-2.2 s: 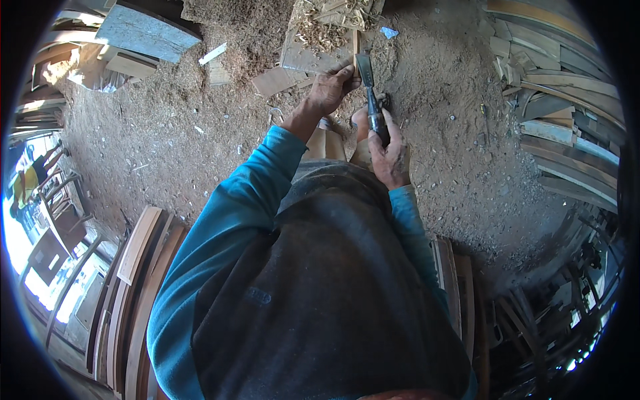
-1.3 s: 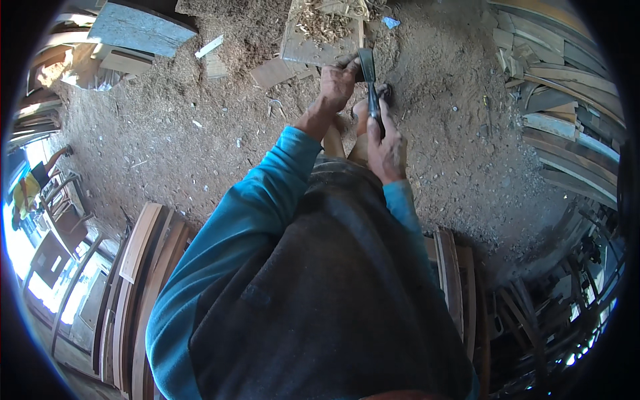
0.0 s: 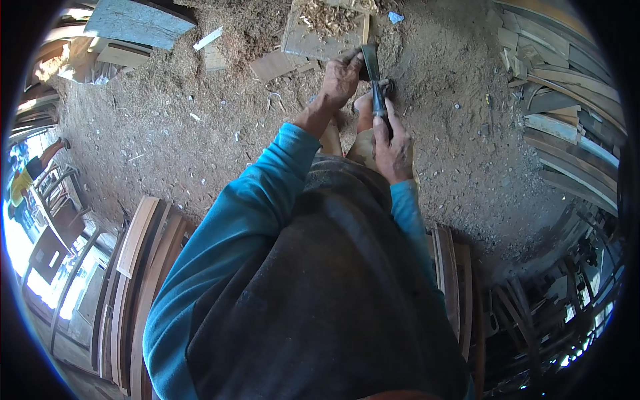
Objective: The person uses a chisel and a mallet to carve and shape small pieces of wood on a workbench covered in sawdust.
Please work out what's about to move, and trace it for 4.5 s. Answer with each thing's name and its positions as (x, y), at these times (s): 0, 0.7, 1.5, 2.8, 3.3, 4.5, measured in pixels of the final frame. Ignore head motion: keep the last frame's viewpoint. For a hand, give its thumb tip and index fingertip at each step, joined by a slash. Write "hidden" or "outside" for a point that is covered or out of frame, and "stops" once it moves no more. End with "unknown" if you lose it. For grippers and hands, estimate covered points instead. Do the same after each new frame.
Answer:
right hand: (377, 119)/(386, 101) (373, 96)/(379, 84) (379, 109)/(388, 90) (370, 100)/(380, 84) (378, 127)/(386, 108) (376, 133)/(387, 107)

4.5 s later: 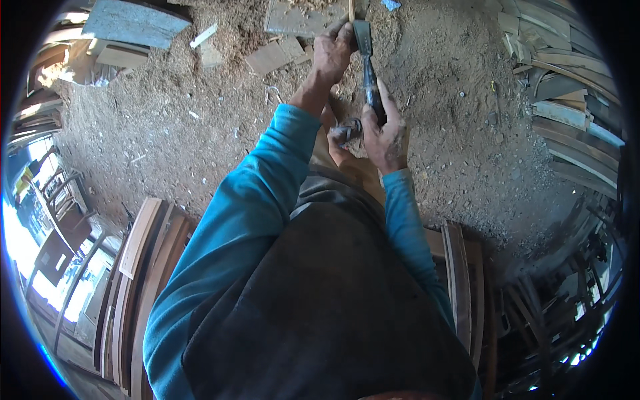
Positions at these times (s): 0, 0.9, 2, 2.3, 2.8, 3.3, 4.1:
wide chisel with dark handle: (369, 70) (362, 43) (364, 56) (364, 53) (364, 22) (366, 49) (377, 60)
thin whittled wooden stick: (352, 14) outside (355, 7) (357, 7) (354, 19) (354, 0) (351, 12)
left hand: (351, 23)/(352, 14) (359, 34)/(358, 21) (359, 32)/(363, 23) (361, 33)/(366, 25) (353, 27)/(357, 18) stops
right hand: (370, 107)/(380, 78) (360, 69)/(373, 47) (366, 81)/(376, 59) (367, 79)/(376, 59) (369, 52)/(379, 36) (366, 79)/(376, 62) (379, 89)/(387, 74)

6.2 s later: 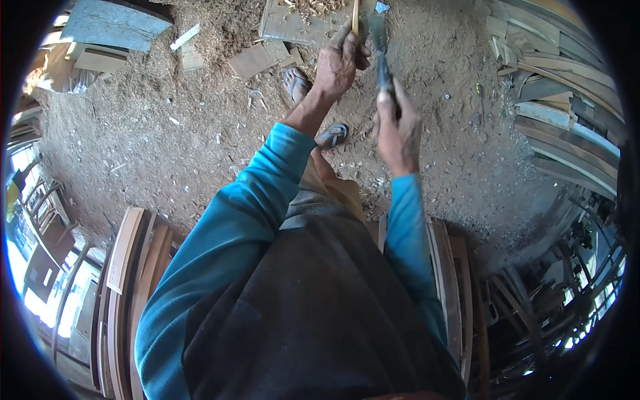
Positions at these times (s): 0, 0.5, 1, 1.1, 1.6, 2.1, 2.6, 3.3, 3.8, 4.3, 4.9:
wide chisel with dark handle: (383, 65) (370, 46) (367, 73) (370, 67) (373, 37) (368, 70) (375, 40) (375, 39) (371, 77) (368, 37) (367, 72)
right hand: (381, 88)/(383, 74) (372, 71)/(380, 59) (372, 102)/(376, 87) (372, 94)/(376, 83) (375, 59)/(374, 54) (371, 101)/(376, 86) (377, 66)/(375, 62) (377, 61)/(378, 59) (378, 110)/(383, 91) (371, 64)/(377, 53) (372, 104)/(378, 87)

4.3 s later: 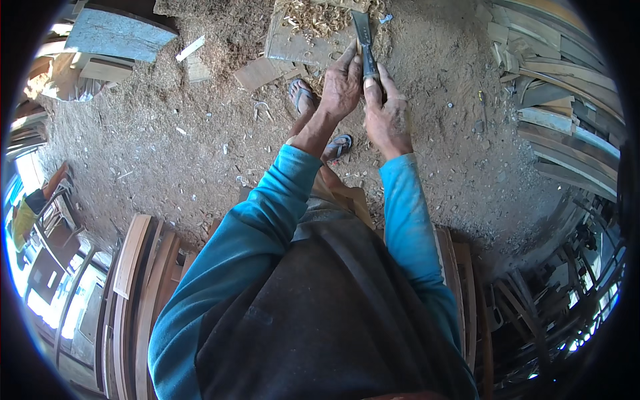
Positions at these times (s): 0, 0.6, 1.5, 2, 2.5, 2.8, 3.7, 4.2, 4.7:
wide chisel with dark handle: (367, 55) (367, 91) (364, 84) (371, 55) (367, 82) (361, 90) (366, 72) (375, 78) (364, 72)
thin whittled wooden stick: (358, 42) (356, 34) (355, 30) (356, 46) (357, 27) (353, 32) (353, 36) stops
left hand: (358, 56)/(355, 38) (352, 56)/(361, 47) (347, 54)/(354, 43) (346, 56)/(358, 47) (343, 51)/(355, 63) (349, 51)/(356, 58) (352, 55)/(352, 64) (343, 49)/(357, 64) (349, 52)/(354, 63)
right hand: (370, 83)/(377, 70) (373, 122)/(378, 104) (371, 115)/(371, 99) (381, 77)/(371, 73) (368, 116)/(376, 97) (366, 122)/(373, 105) (369, 97)/(373, 87) (375, 111)/(376, 96) (365, 100)/(372, 89)

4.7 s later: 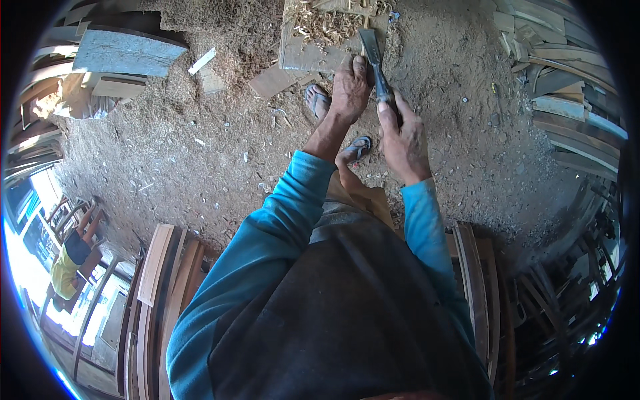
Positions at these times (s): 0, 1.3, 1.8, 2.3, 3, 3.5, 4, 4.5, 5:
wide chisel with dark handle: (379, 76) hidden (474, 125) (468, 108) (492, 49) outside (426, 32) (390, 42) (385, 17)
thin whittled wooden stick: (364, 44) outside outside stops
flat pale wooden strip: hidden hidden hidden hidden outside outside (323, 23) (319, 35) (282, 16)
left hand: (362, 56)/(367, 67) outside unknown
right hand: (382, 105)/(387, 92) (414, 187)/(416, 190) (475, 124)/(470, 129) (473, 109)/(467, 114) (497, 69)/(488, 58) (407, 23)/outside (440, 77)/(432, 61) (416, 37)/(399, 34) (375, 19)/(394, 4)

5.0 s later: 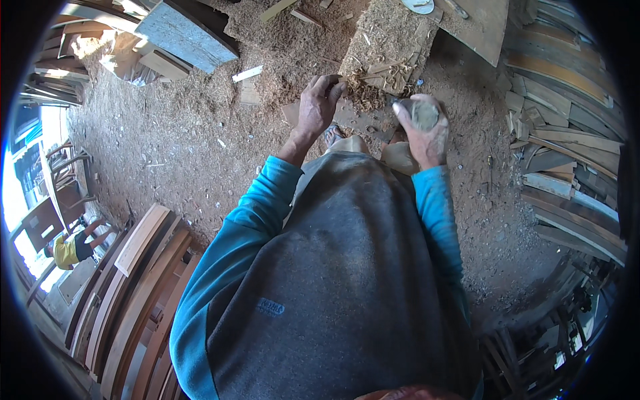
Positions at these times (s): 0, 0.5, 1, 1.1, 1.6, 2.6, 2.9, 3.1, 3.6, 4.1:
wide chisel with dark handle: (406, 109) (408, 107) (406, 111) (407, 110) (402, 108) (392, 102) (403, 103) (403, 110) (393, 129) (402, 150)
flat pale wooden strip: (340, 82) (369, 94) (368, 96) (369, 97) (366, 101) hidden hidden hidden (372, 107) (377, 108)
left hand: (347, 87)/(340, 80) (371, 103)/(366, 92) (371, 107)/(367, 96) (371, 107)/(367, 97) (369, 107)/(367, 96) (377, 108)/(375, 100) (379, 108)/(377, 99) (382, 109)/(381, 99) (376, 113)/(374, 102) (376, 128)/(380, 117)
right hand: (399, 109)/(415, 100) (411, 111)/(430, 104) (408, 117)/(428, 109) (409, 116)/(427, 109) (407, 113)/(425, 105) (395, 91)/(406, 90) (389, 97)/(403, 92) (387, 97)/(401, 93) (366, 125)/(386, 111) (391, 164)/(409, 150)

